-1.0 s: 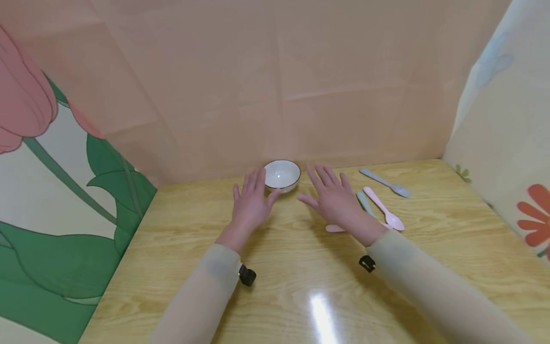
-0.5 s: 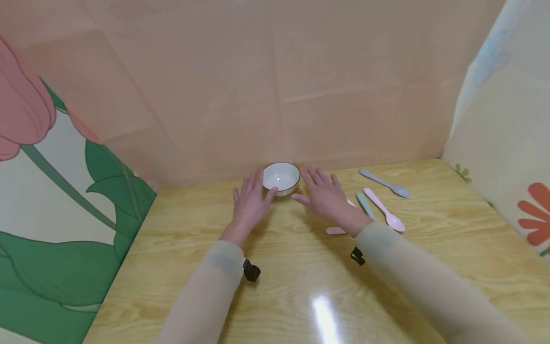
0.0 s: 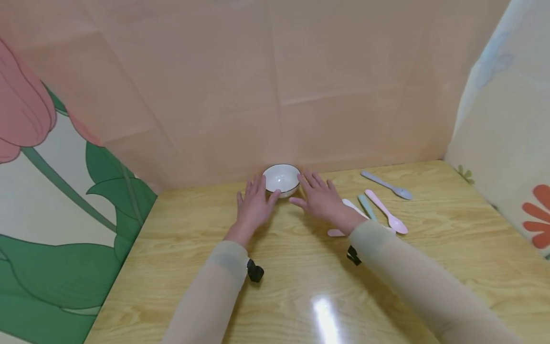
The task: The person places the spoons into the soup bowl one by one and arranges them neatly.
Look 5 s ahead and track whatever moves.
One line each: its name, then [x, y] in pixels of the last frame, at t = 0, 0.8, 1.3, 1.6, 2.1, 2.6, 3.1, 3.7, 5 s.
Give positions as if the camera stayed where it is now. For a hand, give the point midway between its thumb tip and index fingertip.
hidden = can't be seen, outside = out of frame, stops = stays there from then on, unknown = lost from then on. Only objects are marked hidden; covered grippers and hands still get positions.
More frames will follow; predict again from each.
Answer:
white bowl with dark rim: [281, 181] [281, 182] [283, 186] [285, 190] [287, 197] [290, 202] [291, 206] stops
right hand: [304, 186] [304, 189] [308, 196] [309, 201] [313, 210] [317, 219] [320, 225] [337, 220] [365, 224]

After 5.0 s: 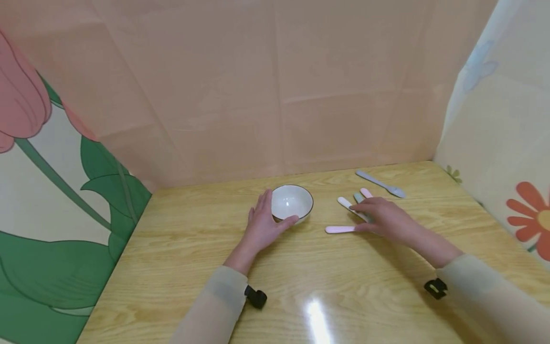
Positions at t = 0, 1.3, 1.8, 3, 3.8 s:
pale pink plastic spoon: [356, 228] [355, 229] [352, 224] [337, 198] [309, 178]
right hand: [362, 221] [356, 232] [356, 227] [344, 192] [317, 171]

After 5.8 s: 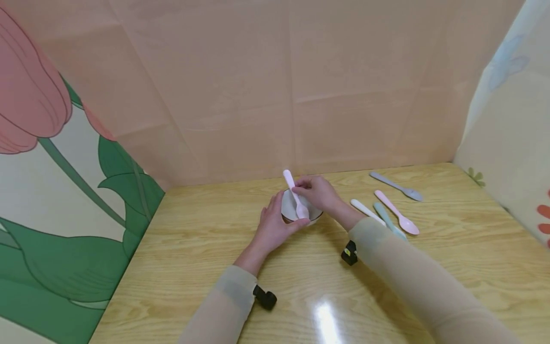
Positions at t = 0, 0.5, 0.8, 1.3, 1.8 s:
right hand: [303, 188] [302, 192] [302, 191] [305, 188] [324, 182]

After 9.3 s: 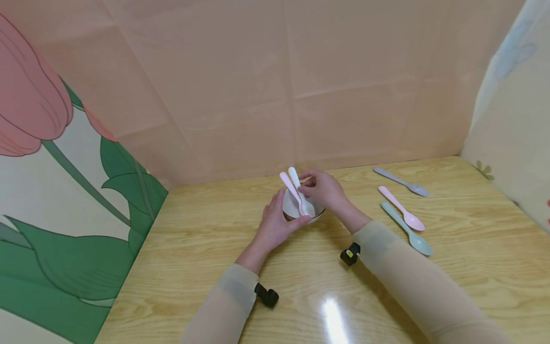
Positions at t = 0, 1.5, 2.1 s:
right hand: [309, 184] [319, 184] [322, 186]

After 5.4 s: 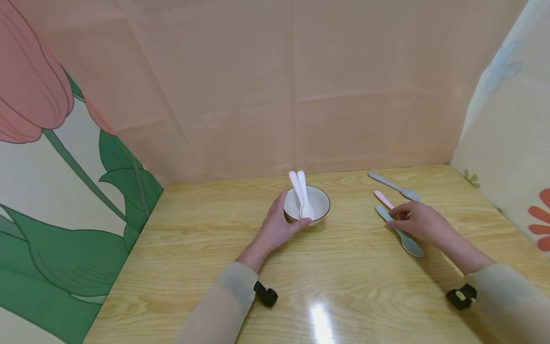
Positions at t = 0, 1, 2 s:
mint green plastic spoon: [399, 230] [398, 226] [371, 198]
right hand: [399, 221] [399, 224] [372, 191]

